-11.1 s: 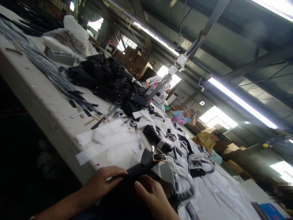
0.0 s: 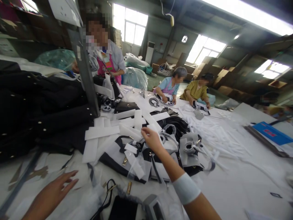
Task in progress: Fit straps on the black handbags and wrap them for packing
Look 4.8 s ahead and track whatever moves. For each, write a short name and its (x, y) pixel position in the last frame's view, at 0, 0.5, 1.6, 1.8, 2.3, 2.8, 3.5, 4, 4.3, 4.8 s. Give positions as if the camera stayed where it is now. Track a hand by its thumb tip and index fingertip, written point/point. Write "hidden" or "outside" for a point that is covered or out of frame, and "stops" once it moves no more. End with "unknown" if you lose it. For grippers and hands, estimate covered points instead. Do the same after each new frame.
black handbag with gold-buckled strap: (120, 208) (119, 219) outside outside hidden hidden hidden hidden hidden hidden
left hand: (76, 180)/(80, 176) (108, 184)/(110, 181) outside outside unknown
right hand: (142, 132)/(140, 130) (139, 202)/(133, 193) outside unknown

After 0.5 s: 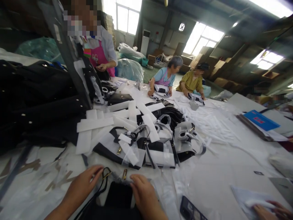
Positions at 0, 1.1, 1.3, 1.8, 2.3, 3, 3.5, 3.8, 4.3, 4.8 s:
black handbag with gold-buckled strap: (114, 202) outside outside hidden hidden hidden hidden hidden hidden hidden
left hand: (102, 171)/(104, 169) outside outside unknown
right hand: (132, 185)/(127, 177) outside unknown

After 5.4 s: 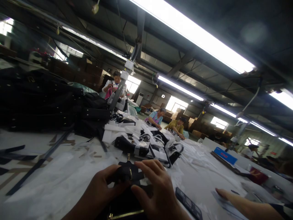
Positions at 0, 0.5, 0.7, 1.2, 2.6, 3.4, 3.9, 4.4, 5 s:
black handbag with gold-buckled strap: (126, 205) (122, 218) outside outside outside outside outside outside outside
left hand: (130, 182)/(128, 177) (125, 175)/(129, 170) (122, 168)/(130, 170) (127, 175)/(128, 178) (129, 175)/(122, 175) (117, 181)/(120, 173) (99, 219)/(103, 210) outside outside/(97, 216)
right hand: (136, 184)/(136, 164) (131, 169)/(130, 165) (131, 169)/(128, 164) (132, 171)/(124, 170) (131, 172)/(126, 170) (123, 181)/(125, 164) (129, 186)/(124, 168) (137, 186)/(127, 181) outside

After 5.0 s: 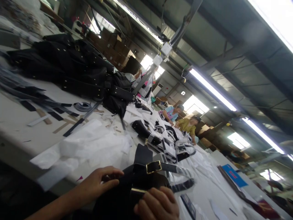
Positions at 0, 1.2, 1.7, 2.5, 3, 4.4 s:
black handbag with gold-buckled strap: (130, 196) (138, 196) (138, 192) (138, 195) (140, 195) (143, 161)
left hand: (120, 181)/(124, 176) (131, 170)/(130, 171) (126, 178)/(129, 172) (128, 173)/(128, 172) (125, 184)/(131, 177) (132, 168)/(130, 157)
right hand: (138, 201)/(137, 201) (134, 177)/(131, 173) (135, 175)/(133, 170) (134, 172)/(132, 167) (133, 172)/(134, 167) (142, 162)/(137, 157)

